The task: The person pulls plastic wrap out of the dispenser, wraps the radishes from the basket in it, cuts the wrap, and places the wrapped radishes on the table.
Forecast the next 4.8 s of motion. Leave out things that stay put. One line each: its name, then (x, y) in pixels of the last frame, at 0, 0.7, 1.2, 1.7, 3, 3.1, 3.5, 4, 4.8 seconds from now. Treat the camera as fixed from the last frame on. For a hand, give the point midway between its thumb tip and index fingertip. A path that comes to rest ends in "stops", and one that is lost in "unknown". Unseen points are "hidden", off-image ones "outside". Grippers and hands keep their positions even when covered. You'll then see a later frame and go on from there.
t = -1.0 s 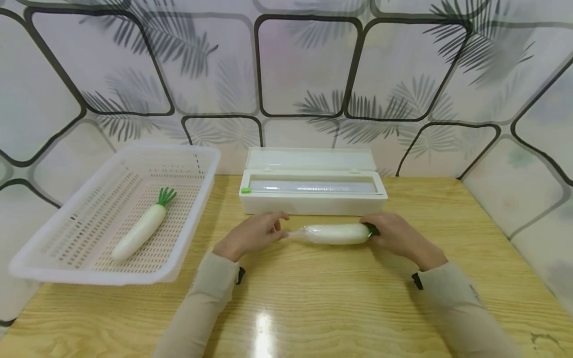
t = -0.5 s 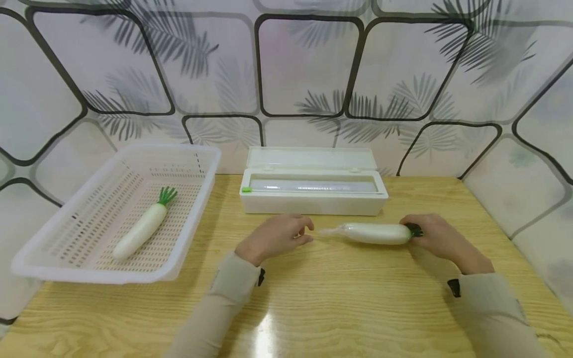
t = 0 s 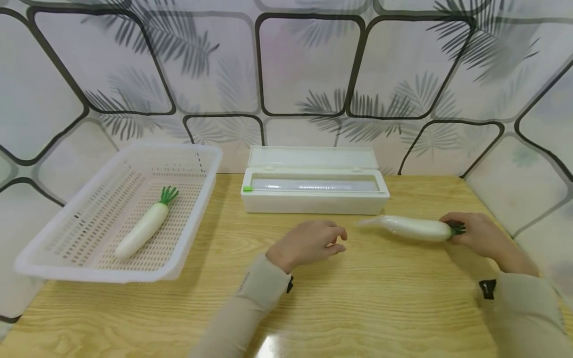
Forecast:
plastic-wrapped white radish: (419, 229) (443, 217) (447, 213) (452, 209) stops
left hand: (344, 246) (364, 261) (368, 265) (364, 262) (295, 205) (288, 200) (274, 190) (265, 186) (263, 187)
right hand: (441, 233) (467, 233) unknown

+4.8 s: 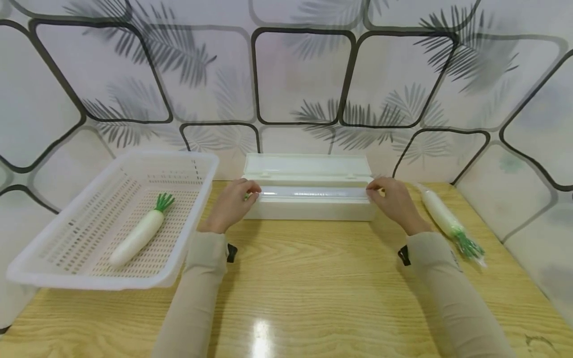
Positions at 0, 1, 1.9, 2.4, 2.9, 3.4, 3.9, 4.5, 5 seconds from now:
clear plastic wrap sheet: (313, 191) (316, 189) (317, 185) (314, 184) (315, 183) (315, 183) (316, 181) (317, 178) (318, 175)
left hand: (259, 193) (267, 194) (263, 186) (263, 179) (264, 180) (262, 179) (262, 174) (261, 164) (260, 158)
right hand: (367, 190) (369, 184) (370, 183) (369, 181) (370, 178) (375, 173) (378, 169) (385, 161) (390, 156)

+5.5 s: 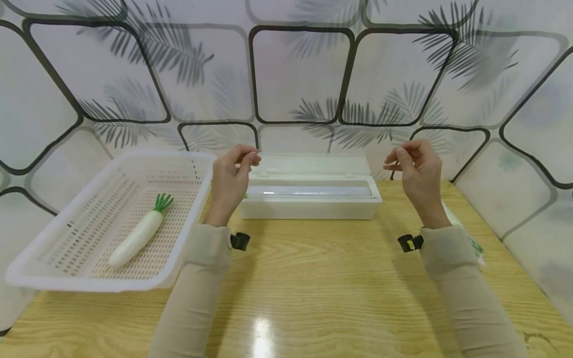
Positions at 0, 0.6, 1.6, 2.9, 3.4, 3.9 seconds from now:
clear plastic wrap sheet: (316, 172) (320, 169) (323, 161) (329, 154) (328, 170) (332, 191)
left hand: (256, 153) (254, 142) (245, 126) (240, 114) (240, 141) (239, 184)
right hand: (395, 150) (407, 141) (437, 125) (475, 113) (476, 145) (472, 182)

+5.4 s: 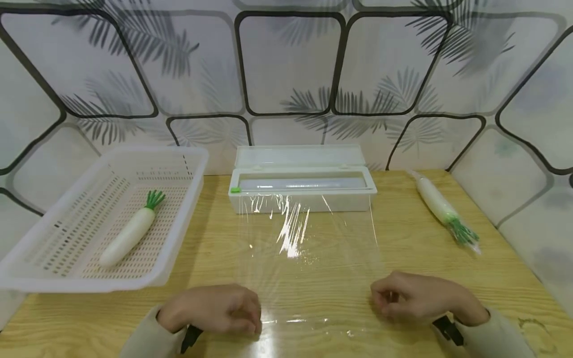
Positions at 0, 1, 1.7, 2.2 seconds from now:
clear plastic wrap sheet: (312, 257) (309, 262) (308, 268) (306, 268)
left hand: (255, 331) (249, 338) (240, 285) (192, 227)
right hand: (382, 311) (380, 323) (340, 285) (311, 240)

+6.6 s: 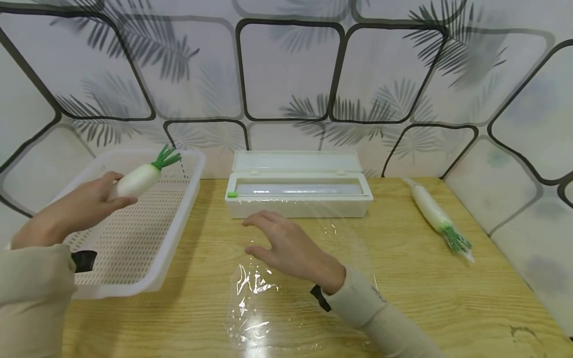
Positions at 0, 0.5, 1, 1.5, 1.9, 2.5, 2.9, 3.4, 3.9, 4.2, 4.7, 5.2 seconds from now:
white radish with green top: (125, 189) (145, 187) (172, 193) (198, 204) (216, 215) (241, 226) (253, 234) (276, 237) (290, 246) (298, 250) (305, 269) (306, 279)
left hand: (131, 189) (150, 186) (177, 194) (199, 208) (216, 219) (240, 231) (244, 239) (247, 244) (254, 250) (257, 250) (267, 264) (268, 273)
right hand: (244, 236) (255, 232) (260, 224) (270, 212) (275, 202) (277, 213) (289, 221) (315, 230) (331, 238) (338, 244) (345, 269) (344, 280)

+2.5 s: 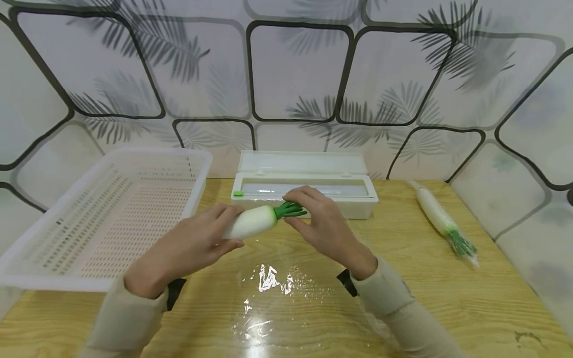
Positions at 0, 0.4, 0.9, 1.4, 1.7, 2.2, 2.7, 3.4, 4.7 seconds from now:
white radish with green top: (246, 224) (258, 232) (281, 236) (294, 245) (303, 249) (309, 269) (310, 279) (310, 282) (308, 267)
left hand: (246, 228) (249, 237) (252, 242) (259, 248) (262, 249) (271, 263) (272, 272) (271, 274) (264, 271)
right hand: (283, 212) (294, 220) (320, 230) (336, 238) (343, 244) (350, 270) (349, 281) (347, 282) (350, 263)

